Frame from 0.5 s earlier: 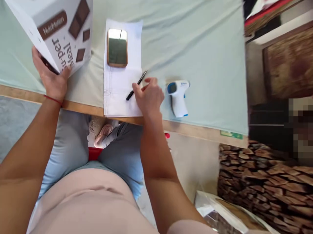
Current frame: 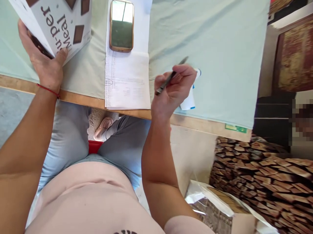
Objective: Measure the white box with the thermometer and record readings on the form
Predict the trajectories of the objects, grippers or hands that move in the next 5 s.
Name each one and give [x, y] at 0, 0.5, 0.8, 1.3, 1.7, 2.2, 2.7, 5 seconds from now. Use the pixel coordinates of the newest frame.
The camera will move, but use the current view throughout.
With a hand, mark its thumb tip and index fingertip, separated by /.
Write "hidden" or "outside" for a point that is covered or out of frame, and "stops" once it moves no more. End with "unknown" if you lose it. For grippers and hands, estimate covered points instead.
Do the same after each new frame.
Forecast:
white Super Meal box: hidden hidden outside outside outside outside outside [75, 23]
white and blue infrared thermometer: [190, 96] [190, 96] [190, 96] [190, 96] [190, 96] [190, 96] [190, 96] [184, 85]
black pen: [171, 77] [140, 88] [136, 91] [133, 94] [132, 95] [133, 94] [134, 94] [140, 78]
right hand: [165, 76]/[169, 71] [125, 84]/[124, 84] [122, 85]/[120, 86] [116, 89]/[115, 92] [115, 91]/[114, 94] [116, 90]/[115, 93] [118, 89]/[116, 93] [173, 89]/[175, 100]

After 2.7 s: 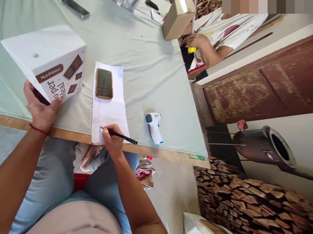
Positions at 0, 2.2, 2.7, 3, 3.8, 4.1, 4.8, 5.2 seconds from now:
white Super Meal box: [49, 63] [76, 87] [60, 77] [58, 74] [59, 74] [57, 76] [42, 62] [43, 63]
white and blue infrared thermometer: [154, 125] [151, 130] [82, 107] [80, 106] [81, 105] [95, 108] [151, 117] [152, 123]
black pen: [119, 135] [123, 120] stops
left hand: [64, 102]/[36, 80] [63, 100]/[58, 92] [54, 94]/[54, 89] [54, 92]/[53, 89] [60, 95]/[52, 88] [57, 96]/[45, 88] [59, 97]/[31, 81] [62, 96]/[31, 81]
right hand: [106, 129]/[104, 132] [148, 130]/[151, 138] [77, 117]/[80, 124] [75, 114]/[77, 121] [74, 114]/[77, 121] [84, 119]/[83, 120] [145, 122]/[151, 120] [123, 113]/[126, 108]

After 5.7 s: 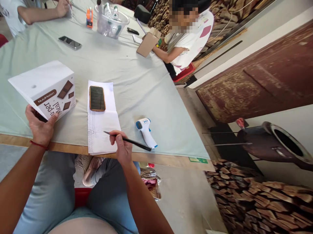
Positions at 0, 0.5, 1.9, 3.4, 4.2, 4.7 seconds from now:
black pen: [128, 140] [115, 143] [113, 144] [115, 144] [115, 144] [123, 137]
right hand: [117, 135]/[109, 134] [100, 141]/[99, 140] [100, 141]/[98, 143] [102, 141]/[100, 142] [102, 141]/[101, 142] [120, 128]/[114, 122]

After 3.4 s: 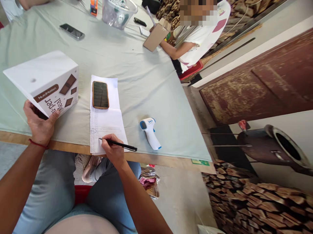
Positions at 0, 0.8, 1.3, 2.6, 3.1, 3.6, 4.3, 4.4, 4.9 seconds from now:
white Super Meal box: [46, 83] [47, 84] [45, 83] [59, 97] [59, 96] [59, 96] [57, 92] [56, 91] [57, 95]
white and blue infrared thermometer: [150, 131] [150, 131] [150, 131] [78, 122] [78, 121] [77, 121] [128, 130] [133, 127] [148, 132]
black pen: [118, 144] [118, 144] [127, 136] [119, 127] stops
left hand: [62, 115]/[35, 100] [62, 114]/[35, 99] [60, 111]/[36, 97] [53, 111]/[53, 105] [53, 111]/[53, 105] [53, 110]/[53, 105] [53, 108]/[50, 103] [54, 108]/[50, 103] [58, 112]/[48, 104]
right hand: [104, 140]/[103, 141] [104, 140]/[103, 141] [124, 127]/[118, 121] [73, 129]/[76, 137] [72, 129]/[75, 136] [71, 129]/[74, 136] [121, 136]/[117, 134] [128, 132]/[127, 128] [131, 124]/[133, 123]

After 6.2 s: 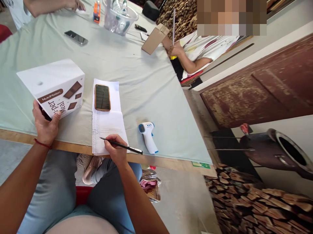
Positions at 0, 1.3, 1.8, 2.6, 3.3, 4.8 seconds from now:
black pen: [121, 146] [118, 146] [118, 146] [119, 146] [119, 147] [129, 144]
right hand: [106, 140]/[106, 140] [103, 142]/[102, 144] [104, 142]/[103, 144] [105, 142]/[104, 143] [105, 142]/[104, 144] [119, 133]/[116, 130]

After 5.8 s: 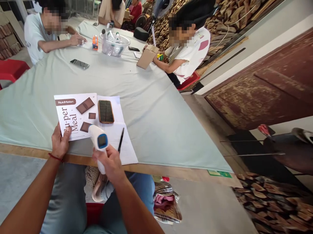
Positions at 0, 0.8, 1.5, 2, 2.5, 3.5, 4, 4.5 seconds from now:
white Super Meal box: [75, 116] [78, 116] [78, 116] [76, 114] [73, 113] [63, 109] [69, 107] hidden
white and blue infrared thermometer: [100, 142] [90, 137] [90, 137] [127, 139] [151, 135] [159, 144] stops
black pen: [121, 141] [121, 141] [121, 141] [121, 141] [121, 141] [123, 139] [132, 155] [126, 157]
left hand: [69, 127]/[69, 122] [70, 128]/[70, 122] [69, 127]/[69, 121] [70, 126]/[69, 120] [70, 125]/[67, 120] [70, 128]/[53, 114] [76, 128]/[58, 114] unknown
right hand: [98, 150]/[98, 153] [86, 144]/[88, 150] [85, 145]/[87, 151] [119, 146]/[117, 148] [145, 142]/[146, 139] [129, 139]/[126, 139] [115, 152]/[115, 151] [111, 154]/[111, 156]

